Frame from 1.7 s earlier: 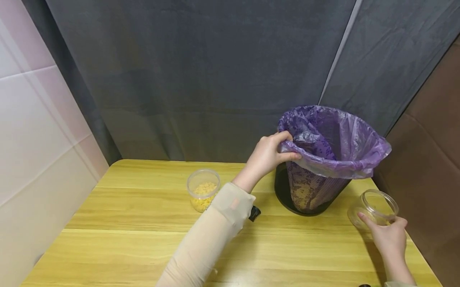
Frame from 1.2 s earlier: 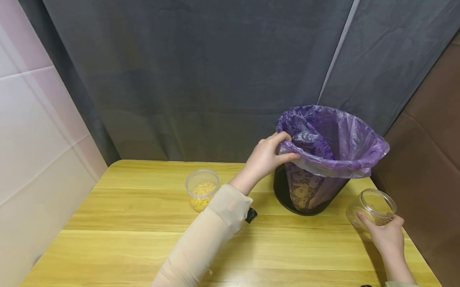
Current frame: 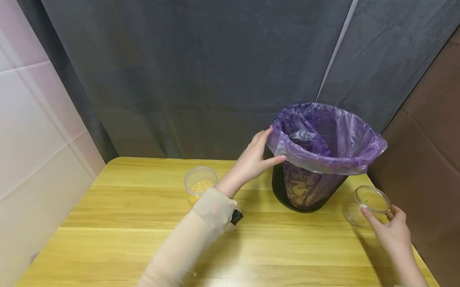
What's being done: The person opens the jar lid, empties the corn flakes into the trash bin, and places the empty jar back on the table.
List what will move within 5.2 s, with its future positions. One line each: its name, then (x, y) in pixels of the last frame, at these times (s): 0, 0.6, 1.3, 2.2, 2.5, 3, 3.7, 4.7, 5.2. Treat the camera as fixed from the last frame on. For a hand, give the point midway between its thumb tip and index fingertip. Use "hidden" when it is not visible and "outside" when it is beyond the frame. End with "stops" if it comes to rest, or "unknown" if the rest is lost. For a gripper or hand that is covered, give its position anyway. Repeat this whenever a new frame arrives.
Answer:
left hand: (268, 141) (257, 149) (237, 167) (211, 177) (203, 177) (195, 178) stops
right hand: (369, 205) (377, 204) (358, 205) (303, 203) (279, 206) (253, 201) (228, 190) (211, 185) (205, 185)

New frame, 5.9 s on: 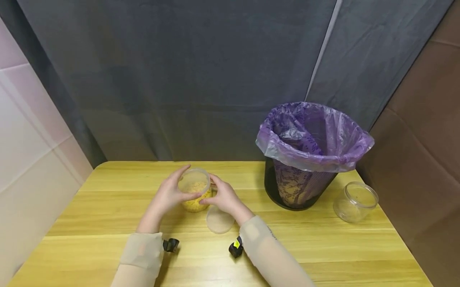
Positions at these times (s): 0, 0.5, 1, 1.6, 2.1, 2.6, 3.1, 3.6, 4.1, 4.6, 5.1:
clear plastic jar with corn flakes: (195, 192) (197, 192) (200, 194) (206, 199) (213, 204) (221, 215) (231, 225) (240, 236) (244, 240) stops
round translucent jar lid: (194, 182) (196, 181) (198, 183) (205, 188) (212, 193) (220, 205) (231, 217) (240, 229) (245, 234) stops
left hand: (187, 178) (188, 181) (191, 183) (198, 190) (204, 196) (212, 209) (224, 222) (232, 233) (236, 236) stops
right hand: (193, 186) (194, 185) (196, 187) (206, 193) (212, 198) (219, 209) (228, 221) (236, 233) (240, 237) stops

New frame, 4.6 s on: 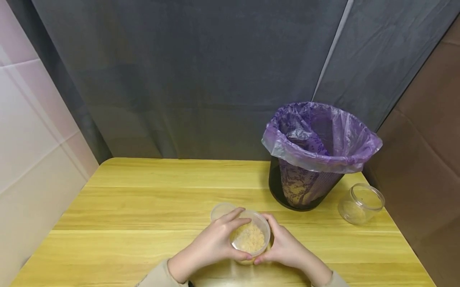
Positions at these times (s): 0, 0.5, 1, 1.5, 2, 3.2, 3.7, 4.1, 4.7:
left hand: (241, 236) (241, 236) (241, 237) (240, 238) (241, 246) (243, 245) (244, 244) stops

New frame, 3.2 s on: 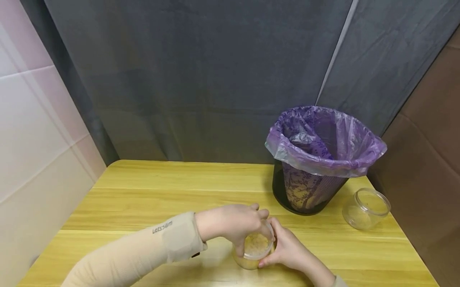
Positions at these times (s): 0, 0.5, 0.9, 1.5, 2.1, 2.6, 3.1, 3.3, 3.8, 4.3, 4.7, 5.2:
left hand: (246, 247) (246, 246) (248, 246) (250, 248) (253, 247) (257, 241) (257, 240) (256, 241) (251, 249) (247, 251) (250, 250) (251, 248)

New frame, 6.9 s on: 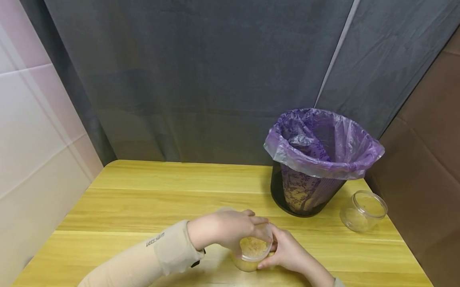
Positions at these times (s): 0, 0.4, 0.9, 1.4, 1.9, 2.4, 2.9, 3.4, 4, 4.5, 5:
left hand: (245, 250) (248, 250) (250, 245) (252, 242) (248, 249) (247, 257) (248, 251) (250, 250) (253, 249) (256, 245) (258, 244)

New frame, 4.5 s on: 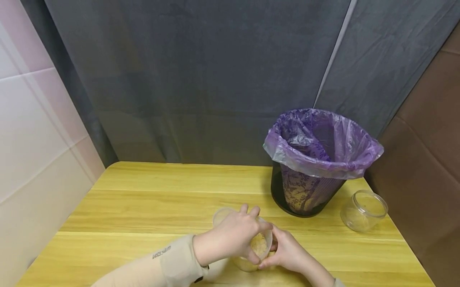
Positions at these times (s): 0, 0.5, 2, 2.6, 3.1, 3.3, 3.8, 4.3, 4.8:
round translucent jar lid: (254, 241) (254, 240) (254, 240) (253, 240) (253, 234) (253, 231) (249, 220) (240, 211) (229, 205)
left hand: (256, 245) (258, 243) (252, 249) (257, 243) (256, 233) (256, 229) (251, 220) (243, 212) (232, 207)

